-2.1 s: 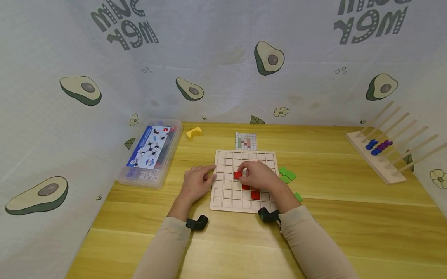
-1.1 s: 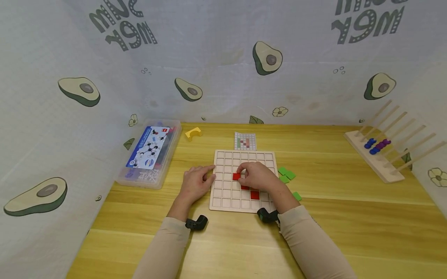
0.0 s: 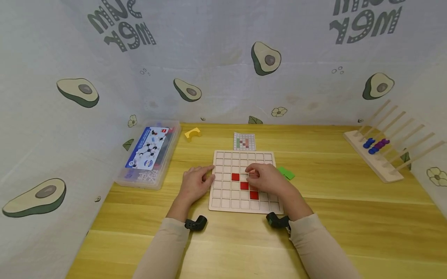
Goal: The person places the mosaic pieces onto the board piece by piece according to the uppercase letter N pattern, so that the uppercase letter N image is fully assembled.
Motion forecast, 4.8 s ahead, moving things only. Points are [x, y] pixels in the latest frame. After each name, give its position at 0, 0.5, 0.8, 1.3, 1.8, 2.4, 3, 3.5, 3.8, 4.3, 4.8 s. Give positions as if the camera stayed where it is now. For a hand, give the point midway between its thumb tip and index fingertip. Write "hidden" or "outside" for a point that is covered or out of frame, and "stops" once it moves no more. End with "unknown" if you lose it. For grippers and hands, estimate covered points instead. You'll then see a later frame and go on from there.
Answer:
green square tile: hidden hidden hidden [295, 196] [295, 197] [293, 195] [273, 181] [252, 174] [243, 172] [231, 170] [228, 169]
right hand: [256, 177] [282, 184] [295, 192] [302, 198] [304, 199] [302, 198] [284, 184] [260, 178] [251, 175] [239, 173] [236, 171]

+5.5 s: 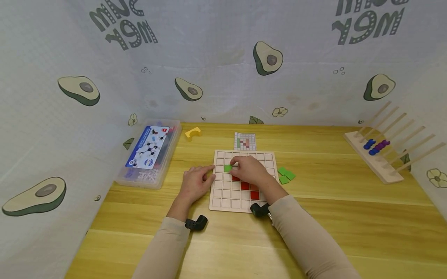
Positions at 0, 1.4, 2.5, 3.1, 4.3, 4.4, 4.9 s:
green square tile: [290, 175] [290, 175] [290, 175] [291, 175] [253, 174] [249, 175] [233, 177]
right hand: [238, 170] [290, 176] [301, 177] [302, 178] [263, 177] [259, 177] [242, 179]

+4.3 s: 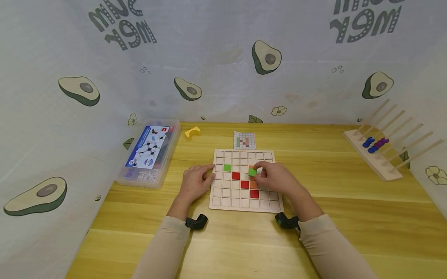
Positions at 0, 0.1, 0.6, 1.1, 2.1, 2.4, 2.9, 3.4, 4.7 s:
green square tile: [253, 173] [249, 173] [233, 176] [227, 175] stops
right hand: [263, 175] [259, 176] [242, 178] [237, 177] [238, 175] [248, 175] [272, 174] [288, 171] [291, 171]

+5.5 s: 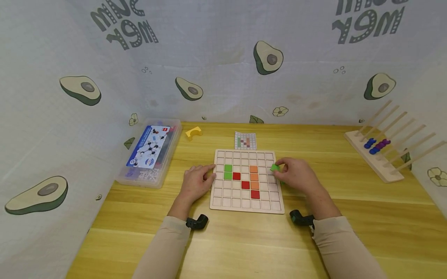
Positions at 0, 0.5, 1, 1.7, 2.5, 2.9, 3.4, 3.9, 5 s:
green square tile: [275, 167] [257, 173] [238, 180] [228, 182] stops
right hand: [284, 171] [266, 176] [246, 183] [236, 185] [235, 186] [246, 183] [273, 181] [292, 180] [295, 182]

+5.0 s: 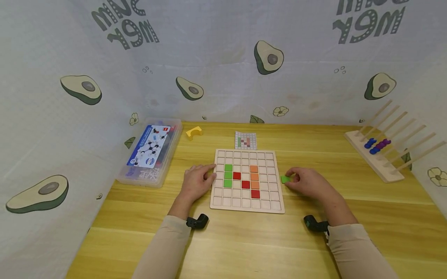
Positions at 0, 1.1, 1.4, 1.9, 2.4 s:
green square tile: [285, 179] [265, 182] [256, 185] [239, 189] [228, 189]
right hand: [295, 182] [275, 186] [266, 189] [248, 194] [236, 193]

